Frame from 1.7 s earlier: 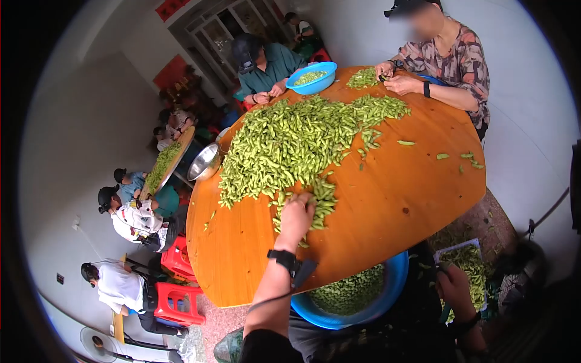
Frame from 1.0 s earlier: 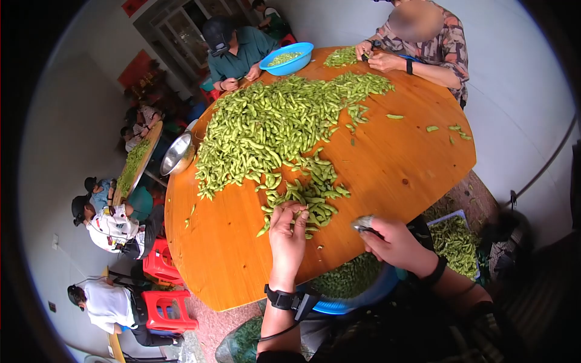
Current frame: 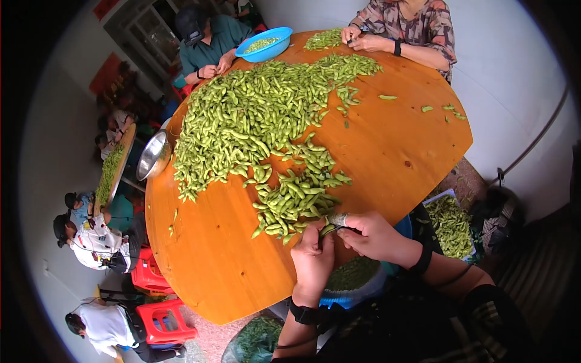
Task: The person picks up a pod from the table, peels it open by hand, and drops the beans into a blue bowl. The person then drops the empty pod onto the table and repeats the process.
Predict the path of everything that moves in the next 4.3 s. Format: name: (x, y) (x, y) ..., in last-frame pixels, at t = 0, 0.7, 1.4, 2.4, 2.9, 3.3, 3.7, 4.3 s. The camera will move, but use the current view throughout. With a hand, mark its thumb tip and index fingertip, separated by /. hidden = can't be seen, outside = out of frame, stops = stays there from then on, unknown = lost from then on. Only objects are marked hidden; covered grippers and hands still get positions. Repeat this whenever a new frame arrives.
small knife with teal handle: (358, 239) (371, 234) (401, 193) (395, 249) (401, 255) (404, 255) (403, 266) (391, 251)
green soybean pod: (327, 229) (328, 223) (380, 177) stops
green soybean pod: hidden hidden (330, 236) (358, 239) (360, 242) (361, 244) (359, 247) (357, 248)
left hand: (328, 232)/(323, 223) (322, 225)/(325, 217) (335, 237)/(336, 229) (359, 247)/(353, 240) (360, 250)/(358, 240) (365, 250)/(361, 239) (357, 247)/(355, 239) (364, 249)/(357, 242)
right hand: (341, 233)/(342, 234) (344, 228)/(335, 229) (396, 191)/(388, 183) (373, 243)/(372, 251) (376, 246)/(373, 252) (377, 248)/(375, 254) (375, 246)/(368, 250) (372, 248)/(367, 248)

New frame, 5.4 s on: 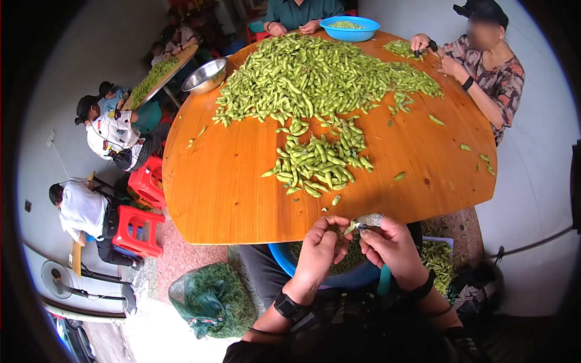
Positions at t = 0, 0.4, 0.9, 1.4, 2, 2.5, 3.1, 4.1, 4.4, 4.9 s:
small knife with teal handle: (381, 256) (394, 245) (391, 249) (392, 253) (441, 208) (443, 208) (395, 234) (388, 251) (387, 251) (384, 248)
green soybean pod: (350, 228) (366, 215) (363, 217) (365, 220) (427, 170) stops
green soybean pod: hidden hidden hidden hidden hidden (327, 187) (360, 207) (362, 228) (363, 227) (360, 232)
left hand: (336, 231)/(345, 223) (335, 222)/(341, 215) (351, 230)/(354, 226) (361, 240)/(358, 242) (351, 253)/(350, 248) (341, 192)/(330, 188) (358, 208)/(361, 202) (356, 234)/(364, 214) (352, 236)/(362, 217) (352, 235)/(362, 220)
right hand: (365, 234)/(358, 231) (381, 219)/(375, 211) (377, 224)/(369, 216) (377, 227)/(369, 221) (441, 179)/(436, 175) (442, 180)/(439, 184) (378, 217)/(373, 218) (368, 237)/(364, 236) (368, 236)/(365, 233) (369, 235)/(365, 226)

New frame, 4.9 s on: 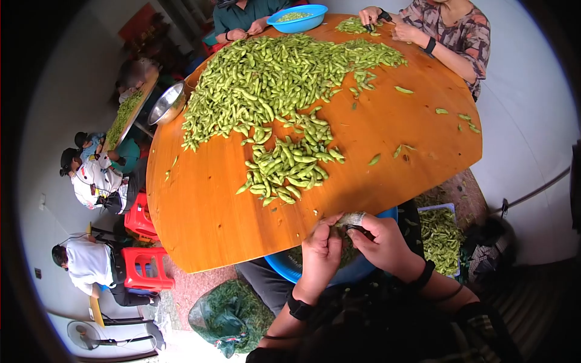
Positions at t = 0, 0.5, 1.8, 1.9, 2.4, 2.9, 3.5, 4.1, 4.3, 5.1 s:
small knife with teal handle: (369, 241) (420, 184) (370, 235) (370, 236) (375, 242) (367, 232) (374, 242) (370, 236) (366, 243) (385, 222)
green soybean pod: (341, 230) (399, 152) stops
green soybean pod: hidden (279, 188) (331, 208) (331, 211) (335, 216) (332, 214) (335, 216) (343, 217) (340, 218) (360, 201)
left hand: (335, 233)/(342, 217) (285, 205)/(289, 192) (330, 219)/(328, 201) (330, 221)/(328, 201) (332, 223)/(337, 215) (328, 216)/(337, 214) (331, 225)/(335, 211) (339, 227)/(332, 209) (341, 228)/(337, 227) (332, 238)/(337, 234)
right hand: (351, 231)/(344, 224) (411, 169)/(407, 171) (343, 217)/(343, 226) (344, 219)/(345, 229) (349, 222)/(342, 224) (349, 222)/(340, 214) (348, 225)/(338, 219) (346, 215)/(351, 217) (344, 221)/(346, 225) (368, 196)/(364, 199)

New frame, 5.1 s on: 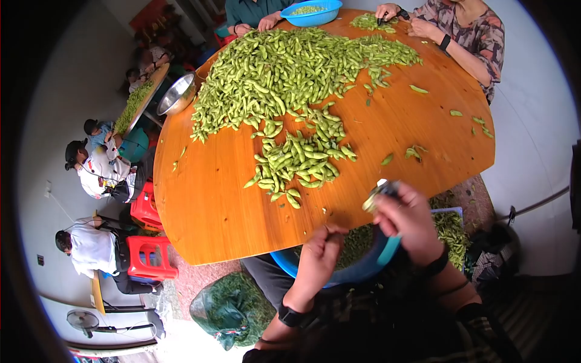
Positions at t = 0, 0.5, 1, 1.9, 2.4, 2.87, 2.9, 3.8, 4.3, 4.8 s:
small knife with teal handle: (395, 225) (425, 195) (413, 202) (401, 214) (395, 239) (394, 248) (394, 249) (376, 250) (427, 190) (393, 233)
green soybean pod: (370, 202) (398, 149) stops
green soybean pod: hidden hidden hidden (327, 182) (353, 216) (358, 230) (356, 232) (346, 239) (398, 169) (397, 171)
green soybean pod: hidden hidden hidden hidden hidden hidden hidden hidden (323, 181) (357, 207)
left hand: (340, 238)/(345, 234) (316, 186)/(315, 180) (311, 170)/(309, 166) (333, 196)/(328, 176) (353, 226)/(351, 210) (349, 233)/(355, 225) (346, 233)/(355, 224) (346, 246)/(352, 240) (332, 195)/(334, 188) (357, 219)/(359, 194)
right hand: (379, 197)/(375, 201) (413, 171)/(403, 163) (394, 182)/(389, 185) (379, 193)/(368, 191) (369, 224)/(370, 235) (371, 234)/(364, 238) (372, 235)/(364, 239) (360, 247)/(352, 237) (418, 177)/(419, 179) (372, 217)/(368, 225)

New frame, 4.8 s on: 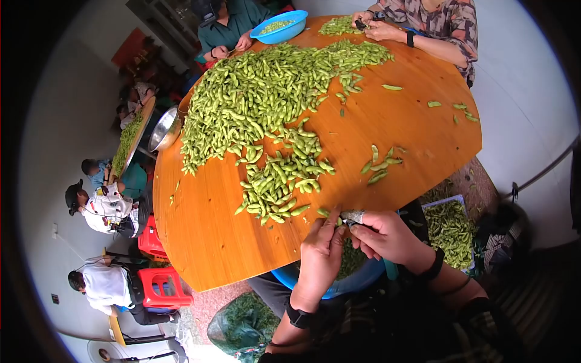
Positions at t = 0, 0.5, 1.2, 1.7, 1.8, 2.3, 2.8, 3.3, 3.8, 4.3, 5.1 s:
small knife with teal handle: (378, 241) (378, 255) (372, 260) (378, 260) (374, 264) (375, 257) (369, 264) (427, 235) (369, 247) (370, 256) (371, 258)
green soybean pod: (339, 221) (347, 241) (345, 250) (339, 244) (340, 248) (344, 244) (351, 261) hidden hidden hidden hidden
green soybean pod: hidden hidden hidden hidden hidden hidden (299, 212) (290, 206) (341, 240) (332, 248) (337, 244)
left hand: (341, 232)/(338, 208) (343, 249)/(342, 223) (341, 250)/(346, 235) (315, 248)/(324, 233) (322, 248)/(332, 233) (319, 249)/(325, 236) (350, 268)/(353, 263) (297, 215)/(295, 208) (335, 247)/(337, 233) (333, 248)/(333, 236) (338, 251)/(333, 229)
right hand: (354, 229)/(351, 236) (354, 247)/(351, 249) (354, 256)/(347, 252) (354, 250)/(349, 245) (346, 254)/(344, 249) (347, 252)/(352, 249) (353, 274)/(362, 271) (425, 230)/(424, 227) (355, 248)/(356, 246) (354, 255)/(367, 258) (346, 251)/(353, 252)

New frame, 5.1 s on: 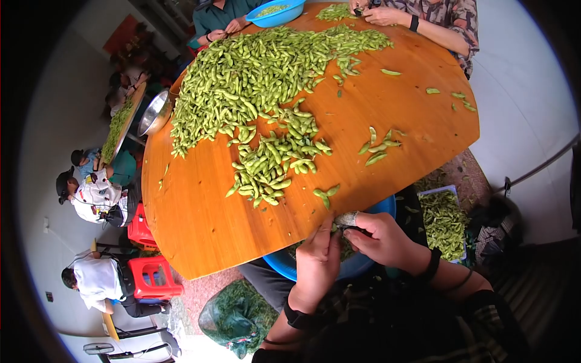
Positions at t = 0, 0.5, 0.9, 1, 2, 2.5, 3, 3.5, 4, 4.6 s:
small knife with teal handle: (370, 241) (374, 237) (373, 218) (387, 200) (383, 233) (412, 196) (392, 227) (413, 188) (397, 201) (377, 224)
green soybean pod: (335, 227) (330, 227) (336, 199) (352, 172) hidden hidden hidden hidden hidden hidden
green soybean pod: hidden hidden hidden hidden (341, 200) (371, 167) stops
green soybean pod: hidden hidden hidden hidden (335, 184) (338, 184) (351, 201) (382, 156) hidden hidden
green soybean pod: hidden hidden hidden hidden hidden hidden hidden hidden (300, 164) (335, 203)
left hand: (335, 235)/(330, 211) (320, 226)/(331, 209) (327, 238)/(328, 222) (323, 245)/(325, 231) (336, 215)/(334, 203) (333, 191)/(336, 180) (346, 210)/(350, 197) (319, 195)/(328, 184) (308, 176)/(306, 170) (337, 212)/(335, 201)
right hand: (345, 234)/(351, 236) (341, 226)/(337, 230) (351, 205)/(342, 192) (366, 182)/(358, 172) (356, 216)/(354, 225) (391, 177)/(386, 175) (366, 213)/(357, 217) (394, 171)/(389, 164) (371, 186)/(358, 177) (346, 212)/(347, 220)

